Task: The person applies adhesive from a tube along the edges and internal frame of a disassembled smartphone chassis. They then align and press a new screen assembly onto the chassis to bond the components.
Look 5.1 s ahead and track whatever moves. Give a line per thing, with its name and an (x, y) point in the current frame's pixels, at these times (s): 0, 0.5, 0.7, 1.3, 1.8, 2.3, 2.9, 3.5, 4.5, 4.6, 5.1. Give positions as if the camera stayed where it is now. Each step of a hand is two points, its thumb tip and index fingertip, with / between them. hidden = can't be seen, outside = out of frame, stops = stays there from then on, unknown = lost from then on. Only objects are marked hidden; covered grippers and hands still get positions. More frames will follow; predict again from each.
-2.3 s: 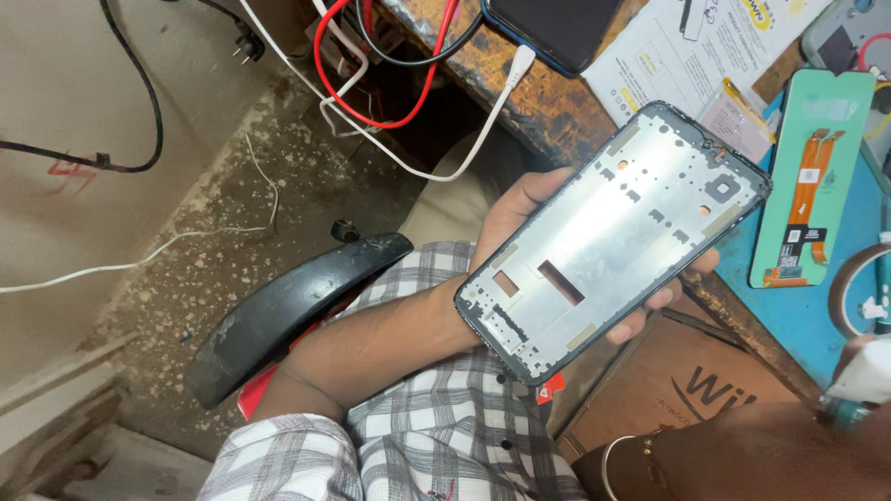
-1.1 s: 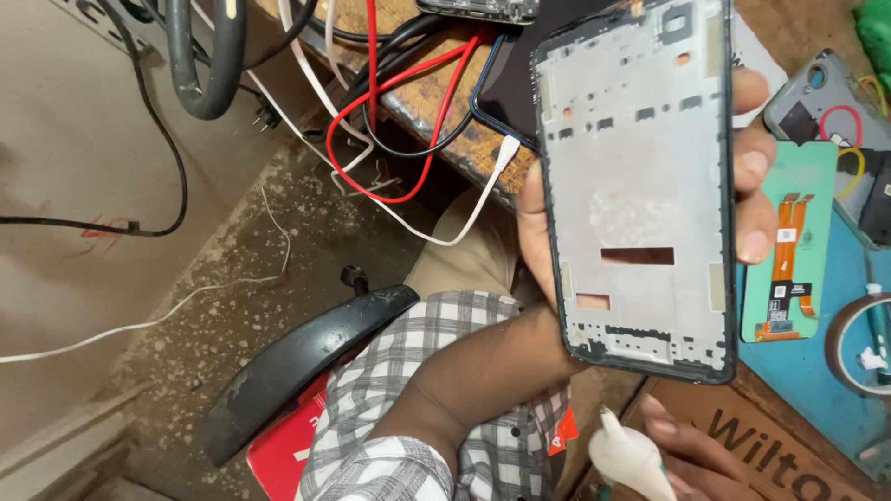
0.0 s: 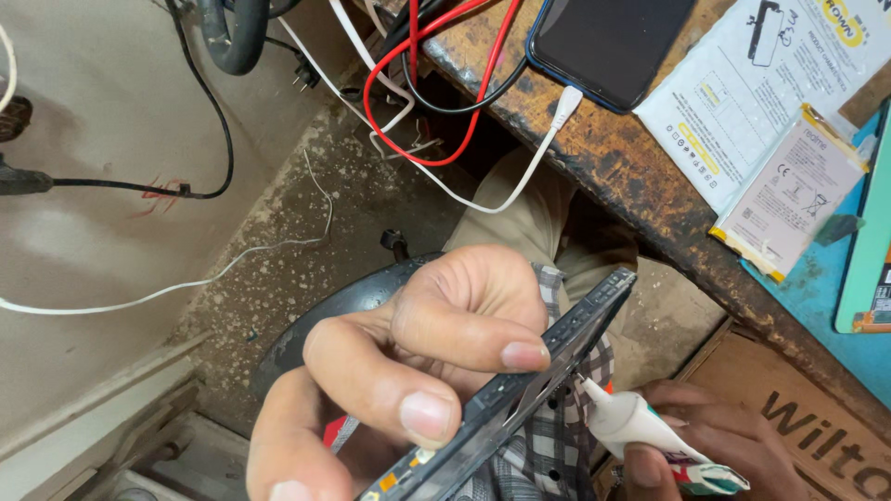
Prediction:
black phone chassis with silver inner plate: (501, 411) (492, 422) (495, 421) (495, 426) (496, 425) (483, 433) (498, 432) (485, 446) (506, 465) stops
white and teal adhesive tube: (657, 441) (652, 444) (647, 451) (631, 462) (620, 466) (613, 473) (609, 485) (613, 487) (621, 489) (621, 490) (610, 495)
left hand: (435, 447)/(369, 462) (403, 467)/outside (410, 477)/outside (476, 468)/outside (462, 437)/(397, 476) (413, 468)/(386, 477) (378, 475)/(349, 486) outside outside outside/(421, 496) outside/(426, 492)
right hand: (637, 429)/(684, 421) (631, 428)/(674, 424) (626, 440)/(677, 432) (613, 472)/(666, 456) (611, 483)/(655, 453) outside/(670, 471) (659, 500)/(634, 464) (646, 487)/(632, 458) (657, 488)/(643, 463) (659, 492)/(647, 468) (652, 497)/(651, 469)

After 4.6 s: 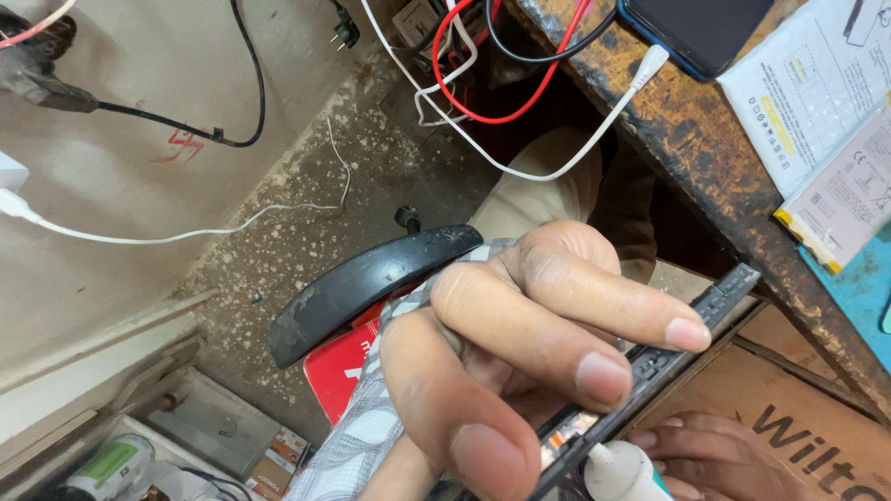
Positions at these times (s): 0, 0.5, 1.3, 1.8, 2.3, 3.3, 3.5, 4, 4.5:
black phone chassis with silver inner plate: (628, 404) (626, 407) (611, 428) (624, 440) (609, 453) (606, 472) (607, 475) (559, 449) (493, 429)
left hand: (485, 465)/(529, 428) (507, 479)/(533, 426) (576, 479)/(499, 491) (506, 466)/(465, 480) (428, 454)/(547, 431) outside/(460, 449) outside/(462, 452) outside/(426, 438) (393, 447)/(498, 346)
right hand: (669, 485)/(658, 460) (664, 488)/(668, 461) (693, 492)/(668, 477) (676, 493)/(667, 474) (673, 490)/(666, 480) (684, 496)/(672, 473) (689, 494)/(675, 469) (704, 488)/(685, 463) (779, 464)/(750, 442)

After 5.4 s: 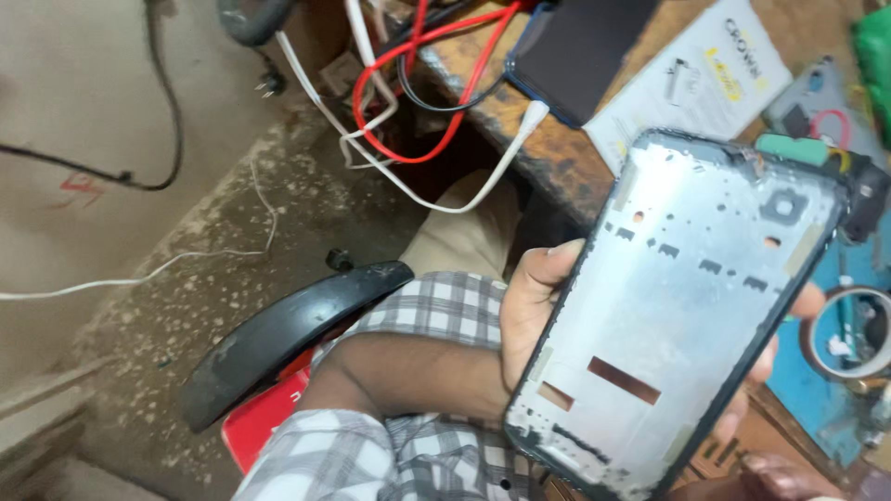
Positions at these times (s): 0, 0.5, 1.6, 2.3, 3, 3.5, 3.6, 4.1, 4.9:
black phone chassis with silver inner plate: (675, 313) (672, 430) (667, 391) (655, 379) (631, 285) (632, 278) (633, 277) (657, 272) (612, 252)
white and teal adhesive tube: hidden outside outside outside outside (864, 391) (860, 388) (847, 386) outside
left hand: (564, 278)/(729, 292) (655, 356)/(707, 394) (626, 316)/(707, 384) (618, 317)/(683, 337) (577, 221)/(683, 243) (576, 218)/(669, 245) (574, 218)/(669, 243) (568, 231)/(693, 240) (566, 203)/(676, 202)
right hand: (822, 472)/(790, 441) outside/(889, 475) outside outside outside (890, 401)/(885, 398) (875, 401)/(873, 398) (870, 405)/(846, 399) outside

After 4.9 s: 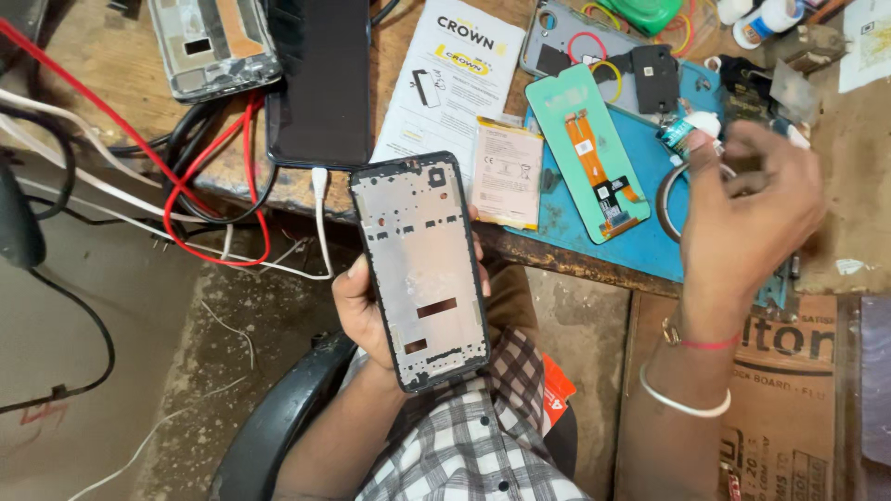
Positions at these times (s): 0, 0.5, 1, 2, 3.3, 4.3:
black phone chassis with silver inner plate: (419, 271) (457, 251) (435, 241) (448, 239) (501, 258) (576, 280)
white and teal adhesive tube: (688, 134) (680, 161) stops
new screen assembly with green backing and orange flex cable: (586, 153) (586, 153) (582, 169) (826, 178) (634, 292) (668, 260)
left hand: (353, 260)/(444, 204) (392, 238)/(478, 204) (367, 231)/(447, 171) (381, 228)/(452, 149) (482, 320)/(487, 190) (574, 353)/(532, 207)
right hand: (695, 148)/(734, 141) (610, 230)/(633, 201) (558, 224)/(627, 167) outside/(854, 157) (619, 414)/(779, 282) (609, 385)/(764, 233)

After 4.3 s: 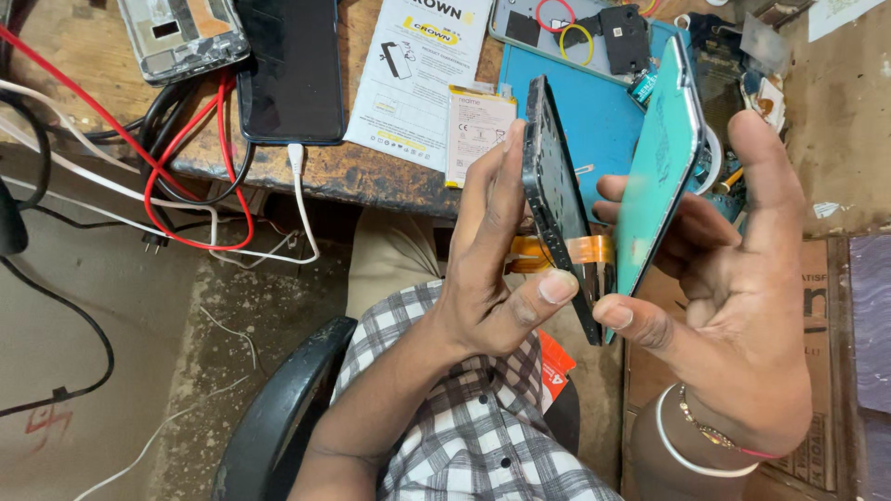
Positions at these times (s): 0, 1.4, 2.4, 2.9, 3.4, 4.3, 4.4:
black phone chassis with silver inner plate: (560, 209) (567, 205) (561, 209) (538, 202) (539, 199) (541, 206) (527, 223)
new screen assembly with green backing and orange flex cable: (651, 181) (596, 197) (580, 201) (557, 196) (559, 192) (564, 211) (545, 215)
left hand: (563, 280)/(510, 143) (573, 276)/(526, 140) (566, 291)/(525, 145) (547, 281)/(503, 137) (550, 280)/(504, 135) (556, 296)/(515, 154) (524, 274)/(502, 148)
right hand: (602, 310)/(746, 137) (588, 314)/(633, 153) (582, 331)/(620, 177) (573, 329)/(606, 184) (573, 327)/(606, 182) (568, 345)/(593, 208) (615, 326)/(600, 190)

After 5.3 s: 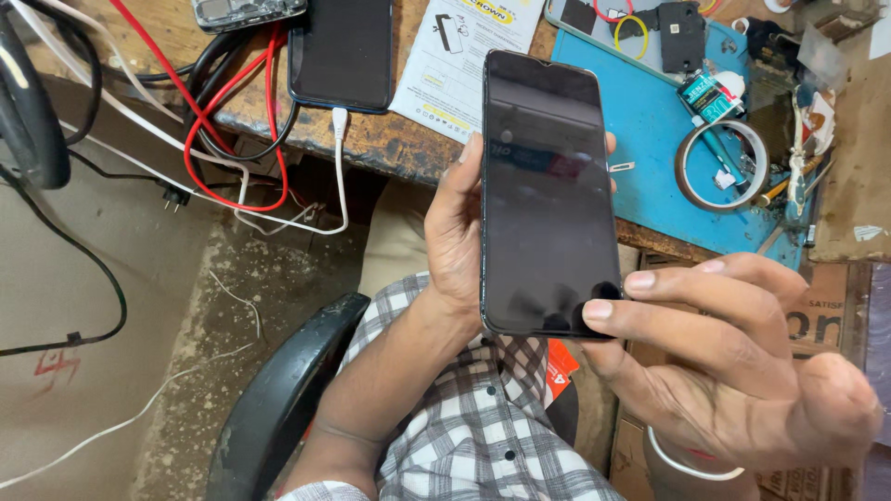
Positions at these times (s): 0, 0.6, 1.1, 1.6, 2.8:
black phone chassis with silver inner plate: (548, 195) (571, 244) (575, 312) (576, 321) (590, 271)
new screen assembly with green backing and orange flex cable: (551, 192) (575, 244) (592, 317) (592, 327) (588, 275)
left hand: (468, 138)/(558, 136) (507, 245)/(581, 155) (502, 377)/(595, 251) (513, 383)/(596, 268) (594, 230)/(608, 220)
right hand: (579, 335)/(807, 338) (566, 395)/(720, 303) (566, 390)/(568, 373) (571, 381)/(568, 367) (604, 314)/(627, 252)

